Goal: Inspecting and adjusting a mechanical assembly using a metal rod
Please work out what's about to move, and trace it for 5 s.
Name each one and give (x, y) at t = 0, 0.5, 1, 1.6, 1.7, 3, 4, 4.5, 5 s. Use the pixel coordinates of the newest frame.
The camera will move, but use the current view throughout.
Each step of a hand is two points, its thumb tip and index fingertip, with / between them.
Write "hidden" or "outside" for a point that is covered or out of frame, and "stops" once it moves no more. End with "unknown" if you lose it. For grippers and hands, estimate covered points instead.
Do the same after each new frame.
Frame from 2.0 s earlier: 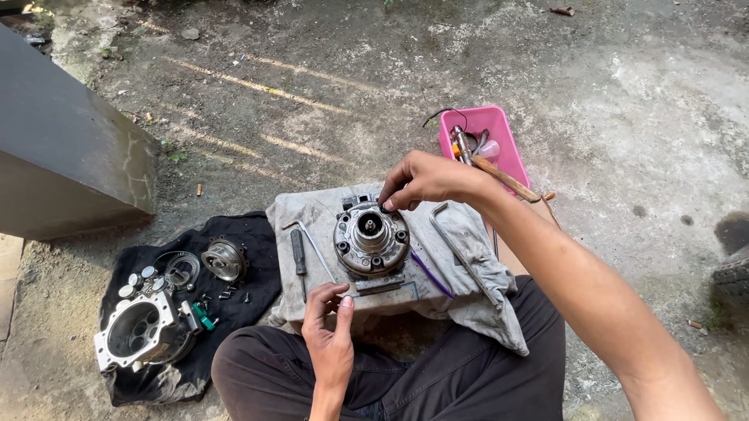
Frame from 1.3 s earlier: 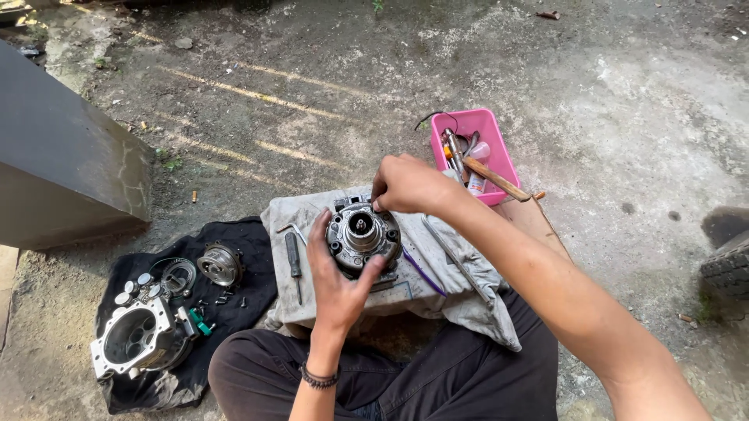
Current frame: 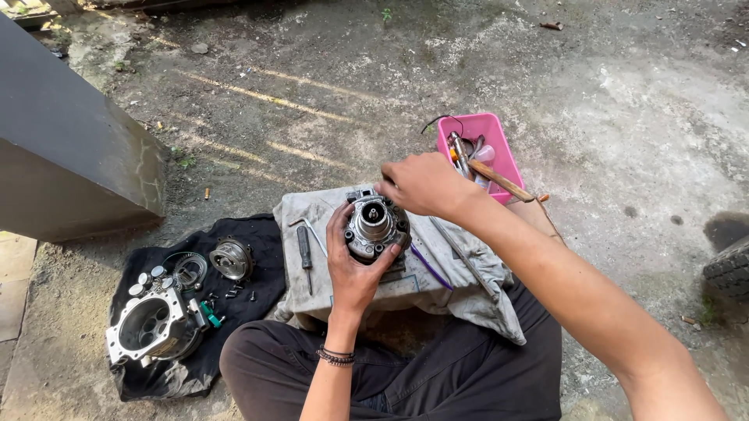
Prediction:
left hand: (403, 247)/(356, 208) (402, 247)/(356, 208) (401, 248)/(354, 209) (335, 229)/(341, 205) (340, 228)/(343, 206) (359, 231)/(359, 225) (341, 232)/(347, 214) (355, 235)/(343, 220) (391, 246)/(389, 242)
right hand: (380, 186)/(398, 185) (392, 192)/(396, 188) (389, 201)/(387, 198) (388, 202)/(392, 199) (392, 201)/(394, 196) (404, 220)/(410, 224) (401, 216)/(419, 229) (459, 213)/(464, 244) (501, 262)/(498, 281)

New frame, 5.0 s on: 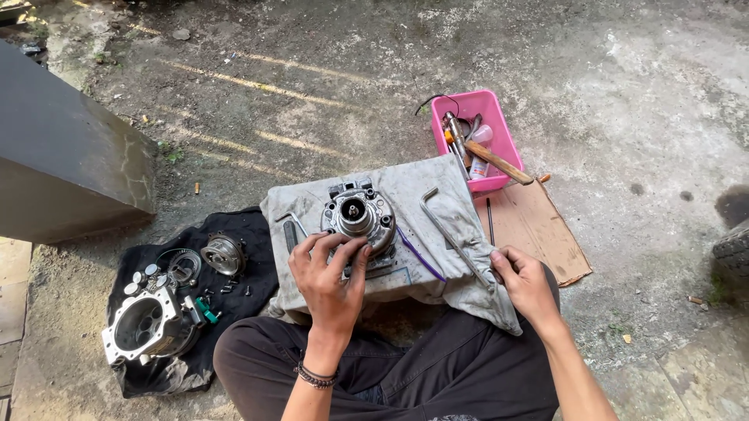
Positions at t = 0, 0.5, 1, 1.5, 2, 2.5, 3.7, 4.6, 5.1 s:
left hand: (371, 244)/(368, 241) (364, 249)/(375, 239) (364, 251)/(377, 244) (365, 249)/(375, 242) (364, 248)/(372, 241) (368, 247)/(359, 231) (364, 255)/(367, 240) (387, 244)/(355, 239) (365, 254)/(371, 241)
right hand: (493, 252)/(490, 271) (485, 264)/(481, 282) (478, 267)/(476, 284) (474, 272)/(473, 287) (471, 273)/(470, 286) (472, 272)/(472, 287) (476, 283)/(477, 294) (480, 290)/(481, 299) (537, 246)/(533, 257)

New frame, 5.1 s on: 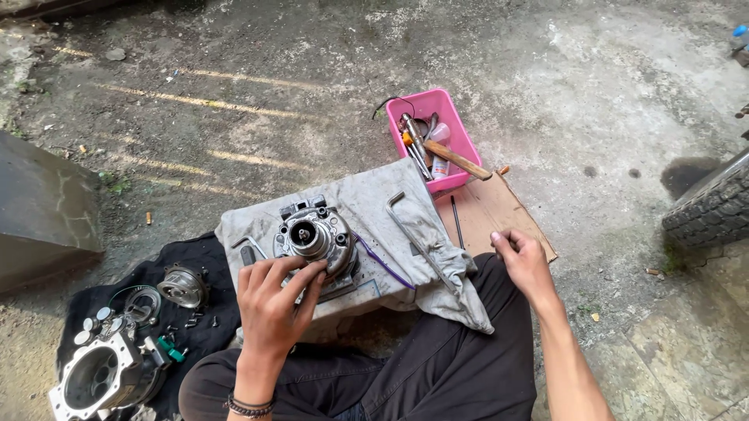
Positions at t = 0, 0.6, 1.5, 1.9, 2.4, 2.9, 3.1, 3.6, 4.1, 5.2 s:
long black metal rod: (458, 221) (454, 222) (475, 213) (544, 189) (274, 212) (247, 212) (239, 218) (250, 218) hidden hidden
left hand: (317, 273)/(321, 261) (341, 270)/(304, 264) (332, 273)/(311, 265) (273, 279)/(262, 270) (250, 233)/(253, 206) (266, 227)/(273, 216) (263, 227)/(271, 219) (259, 227)/(271, 219) (250, 228)/(265, 214) (254, 232)/(267, 215)
right hand: (494, 238)/(493, 249) (456, 234)/(473, 244) (479, 239)/(486, 243) (583, 217)/(576, 208) (303, 187)/(310, 171) (256, 183)/(274, 180) (238, 195)/(258, 190) (247, 196)/(261, 191) (277, 215)/(285, 206) (281, 223)/(287, 209)

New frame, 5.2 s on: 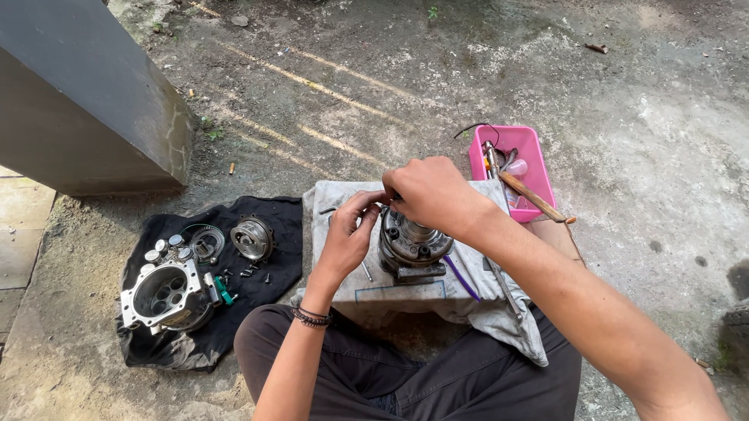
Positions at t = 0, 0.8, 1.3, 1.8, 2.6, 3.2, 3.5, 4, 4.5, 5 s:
smaller silver hex key: (365, 268) (365, 268) (365, 268) (365, 268) (365, 268) (365, 268) (365, 268) (371, 249) (373, 250) (542, 345)
left hand: (377, 207)/(394, 196) (378, 214)/(395, 203) (378, 221)/(391, 206) (362, 249)/(367, 230) (363, 294)/(360, 315) (375, 305)/(369, 293) (373, 271)/(357, 266) (364, 263)/(355, 254) (353, 262)/(342, 250) (467, 351)/(456, 341)
right hand: (396, 207)/(404, 196) (399, 201)/(402, 193) (391, 200)/(396, 191) (472, 184)/(476, 187) (531, 306)/(533, 311) (543, 313)/(541, 306) (530, 329)/(536, 320) (524, 343)/(529, 330) (508, 346)/(508, 332) (444, 316)/(431, 306)

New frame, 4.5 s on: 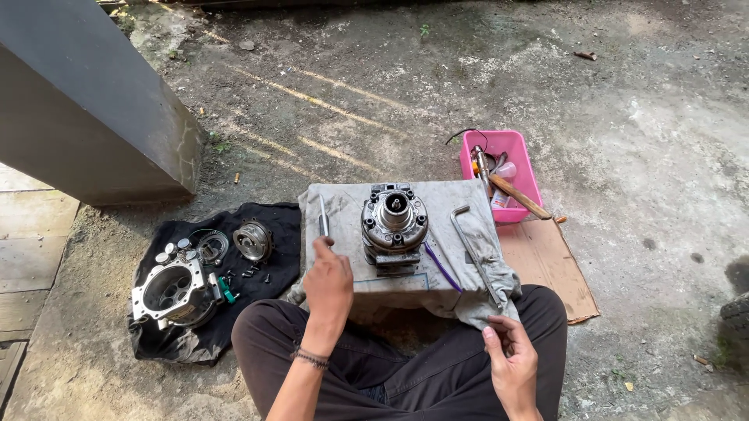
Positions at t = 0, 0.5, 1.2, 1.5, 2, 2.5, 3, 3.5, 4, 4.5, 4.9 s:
smaller silver hex key: (324, 225) (411, 268) (444, 193) (437, 181) (435, 170) (427, 166) (428, 172) (425, 164) (415, 162) (410, 160) (429, 176)
left hand: (336, 255)/(326, 244) (434, 332)/(422, 320) (418, 204)/(427, 188) (423, 206)/(427, 199) (422, 203)/(425, 195) (418, 204)/(423, 190) (424, 208)/(423, 203) (419, 207)/(414, 205) (414, 207)/(412, 205) (419, 210)/(415, 209) (419, 213)/(417, 210)
right hand: (486, 334)/(488, 321) (411, 298)/(401, 290) (481, 201)/(476, 199) (471, 195)/(469, 195) (464, 180)/(464, 184) (453, 176)/(459, 179) (458, 180)/(458, 182) (444, 167)/(447, 167) (434, 164)/(427, 166) (424, 166)/(417, 166) (461, 181)/(450, 180)

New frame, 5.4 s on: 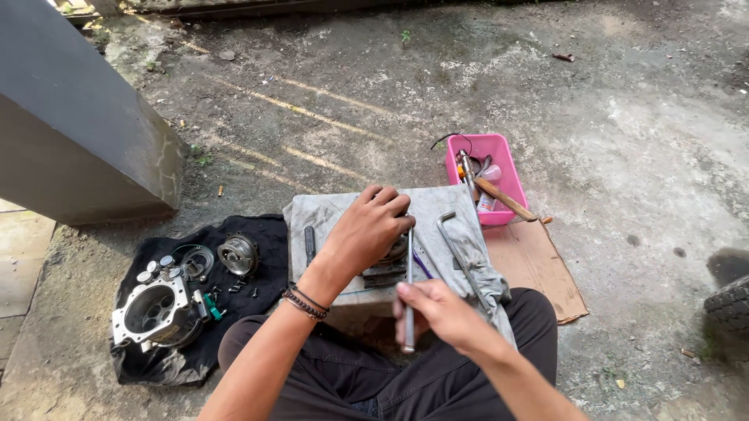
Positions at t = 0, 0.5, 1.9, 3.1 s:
smaller silver hex key: (410, 283) (391, 282) (418, 192) (378, 283)
left hand: (397, 227)/(403, 221) (406, 228)/(423, 216) (412, 219)/(412, 218) (404, 229)/(422, 224)
right hand: (401, 286)/(398, 318) (381, 289)/(372, 303) (423, 170)/(421, 165) (370, 286)/(362, 296)

